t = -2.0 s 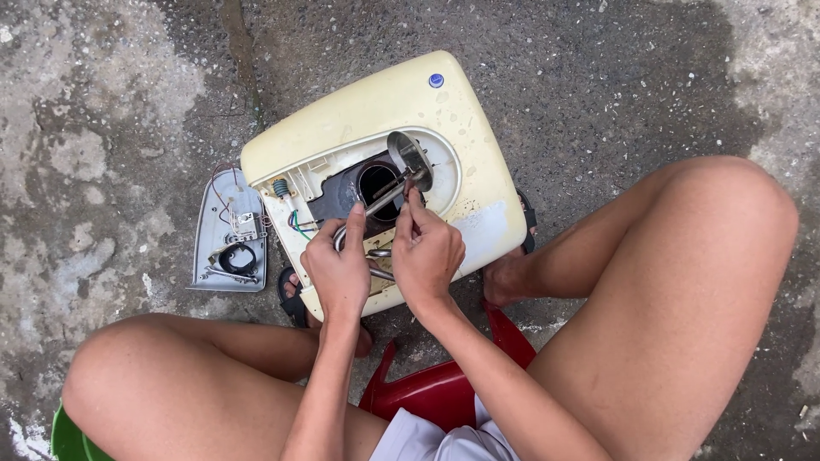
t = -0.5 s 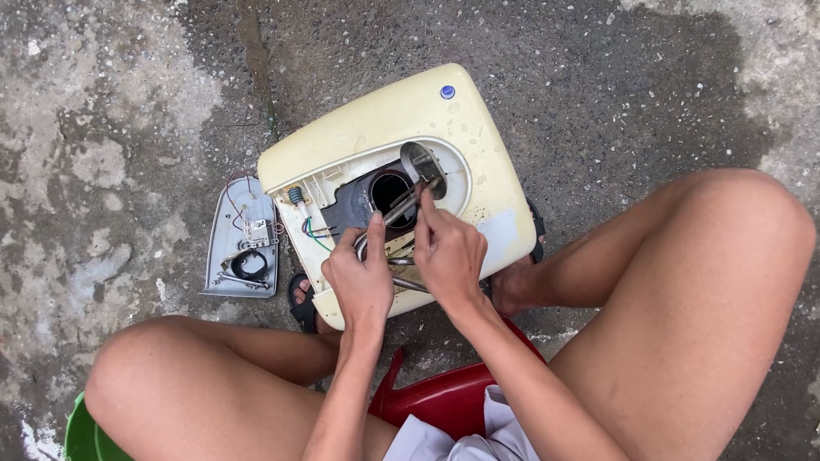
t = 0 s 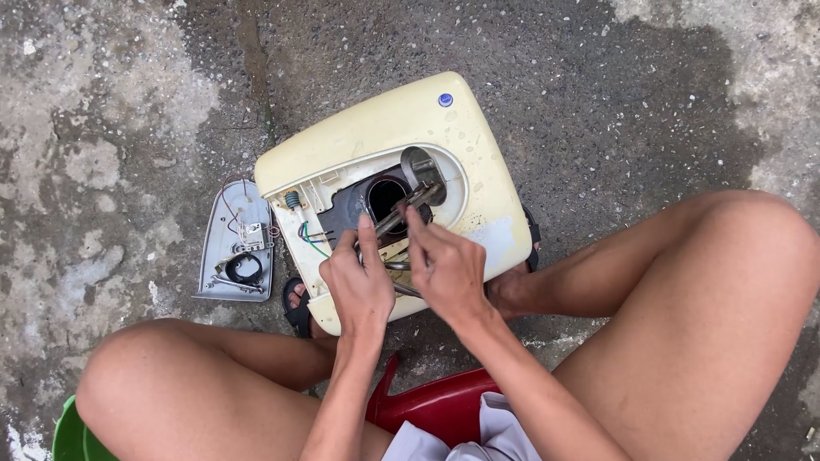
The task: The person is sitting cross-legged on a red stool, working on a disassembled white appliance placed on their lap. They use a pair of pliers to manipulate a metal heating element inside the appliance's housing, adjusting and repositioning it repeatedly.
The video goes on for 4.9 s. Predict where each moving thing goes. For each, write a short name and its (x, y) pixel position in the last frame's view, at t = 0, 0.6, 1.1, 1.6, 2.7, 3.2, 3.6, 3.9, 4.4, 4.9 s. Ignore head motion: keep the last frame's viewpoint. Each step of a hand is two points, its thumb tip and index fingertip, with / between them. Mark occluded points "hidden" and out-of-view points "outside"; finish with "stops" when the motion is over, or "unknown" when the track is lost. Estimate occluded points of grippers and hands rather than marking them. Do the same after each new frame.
metal heating element with oval flange: (395, 218) (392, 215) (387, 215) (377, 214) (373, 214) (375, 214) (384, 213) (395, 212) (419, 213) (419, 218)
thin rusty scraping blade: (405, 209) (384, 230) (372, 214) (397, 195) (376, 215) (367, 219) (418, 197) (420, 232) (431, 215) (419, 230)
left hand: (358, 219)/(377, 249) (347, 222)/(374, 261) (330, 220)/(362, 255) (325, 209)/(367, 246) (327, 206)/(368, 241) (325, 207)/(363, 243) (343, 213)/(364, 245) (358, 211)/(367, 245) (392, 234)/(396, 242) (387, 242)/(399, 251)
right hand: (404, 246)/(391, 227) (409, 246)/(393, 229) (380, 246)/(364, 228) (392, 232)/(376, 225) (401, 229)/(387, 222) (389, 240)/(373, 226) (419, 231)/(404, 217) (439, 251)/(427, 229) (443, 232)/(421, 223) (433, 259)/(414, 240)

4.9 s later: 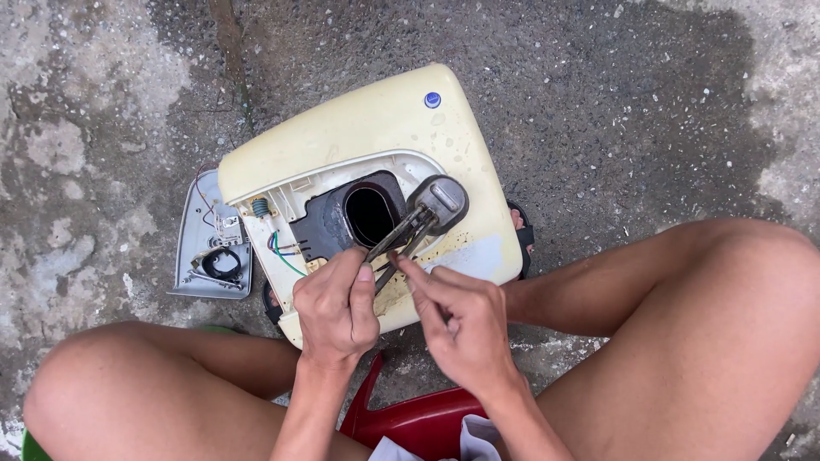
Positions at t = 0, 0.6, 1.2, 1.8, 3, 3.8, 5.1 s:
metal heating element with oval flange: (397, 239) (390, 244) (390, 228) (379, 237) (393, 236) (405, 237) (398, 246)
thin rusty scraping blade: (395, 259) (396, 255) (393, 233) (358, 261) (382, 264) (409, 255) (400, 268)
left hand: (359, 269)/(374, 275) (343, 279)/(363, 275) (320, 251)/(349, 261) (317, 245)/(347, 256) (340, 261)/(363, 261) (364, 270)/(379, 277) (361, 280)/(385, 261)
right hand: (410, 292)/(389, 270) (412, 291)/(397, 266) (380, 289)/(371, 258) (376, 283)/(367, 258) (402, 291)/(383, 266) (419, 279)/(401, 261) (428, 280)/(410, 258)

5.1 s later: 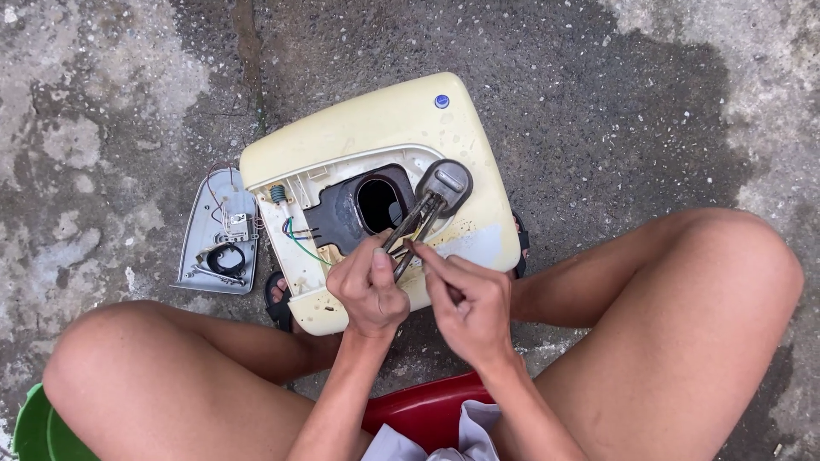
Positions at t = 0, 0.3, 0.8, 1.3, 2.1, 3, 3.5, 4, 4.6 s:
metal heating element with oval flange: (410, 227) (411, 228) (408, 228) (403, 228) (406, 236) (402, 229) (411, 227) (402, 225) (400, 206)
thin rusty scraping blade: (411, 246) (422, 235) (442, 230) (439, 219) (445, 216) (466, 211) (454, 215) (436, 209) (422, 192)
left hand: (376, 255)/(397, 242) (379, 254)/(397, 243) (391, 250)/(400, 238) (391, 251)/(400, 242) (422, 281)/(417, 246) (421, 273)/(409, 238) (425, 258)/(411, 242) (414, 245)/(393, 240) (390, 226)/(381, 226)
right hand: (437, 257)/(421, 237) (437, 256)/(419, 235) (452, 239)/(436, 225) (436, 235)/(423, 222) (452, 232)/(448, 229) (461, 223)/(457, 234) (464, 236)/(460, 237) (451, 215)/(443, 221) (442, 212)/(437, 219)

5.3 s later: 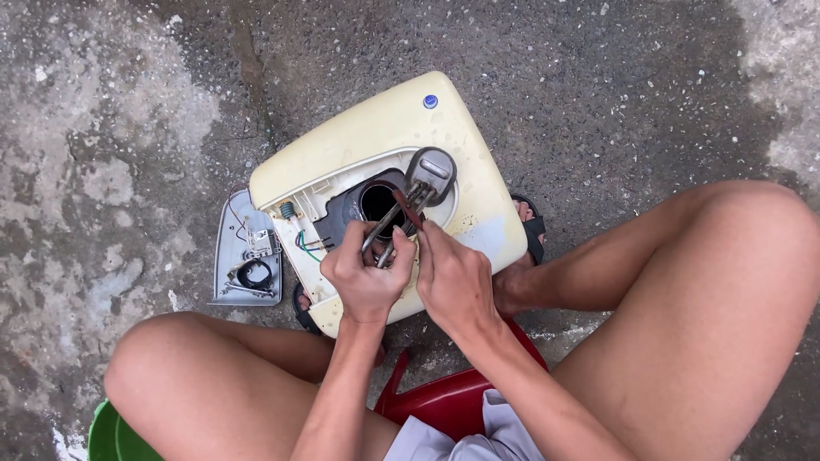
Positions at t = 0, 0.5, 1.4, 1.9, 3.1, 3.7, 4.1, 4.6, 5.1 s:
thin rusty scraping blade: (410, 211) (422, 207) (420, 195) (415, 200) (428, 211) (429, 204) (434, 202) (417, 197) (420, 210)
right hand: (428, 219)/(422, 216) (430, 225)/(425, 225) (429, 234)/(424, 235) (429, 225)/(421, 229) (433, 217)/(437, 233) (439, 212)/(433, 210) (444, 232)/(441, 225) (436, 222)/(431, 213) (432, 219)/(427, 212)

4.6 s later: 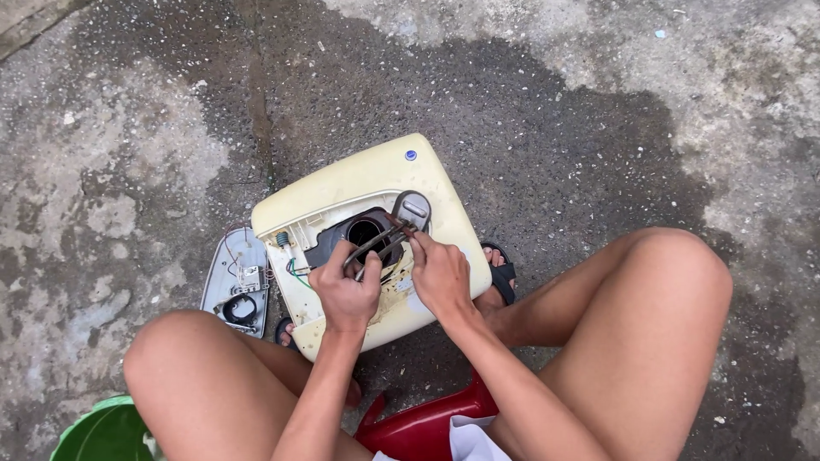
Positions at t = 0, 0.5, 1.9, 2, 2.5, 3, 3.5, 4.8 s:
metal heating element with oval flange: (382, 239) (386, 249) (387, 244) (391, 238) (392, 238) (392, 243) (399, 250) (401, 242)
thin rusty scraping blade: (409, 233) (411, 243) (407, 239) (412, 251) (409, 243) (401, 238) (414, 249) (423, 250)
right hand: (424, 253)/(420, 248) (420, 249)/(417, 246) (419, 257)/(414, 254) (422, 274)/(416, 272) (422, 276)/(415, 273) (419, 262)/(412, 266) (422, 251)/(416, 253) (428, 261)/(423, 275)

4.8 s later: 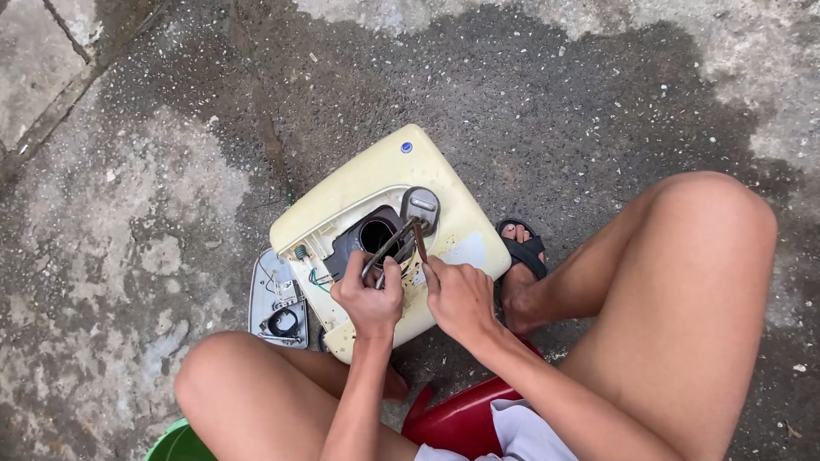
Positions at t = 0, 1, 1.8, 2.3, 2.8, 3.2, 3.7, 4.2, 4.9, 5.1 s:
thin rusty scraping blade: (420, 245) (425, 225) (425, 234) (415, 242) (415, 230) (423, 236) (420, 242) (412, 241) (393, 235) (395, 237)
right hand: (426, 254)/(426, 269) (444, 222)/(435, 228) (446, 241)/(433, 246) (429, 246)/(421, 249) (423, 239)/(427, 252) (432, 248)/(432, 262) (425, 255)/(424, 267) (430, 259)/(422, 263) (427, 265)/(414, 264) (421, 256)/(414, 249)

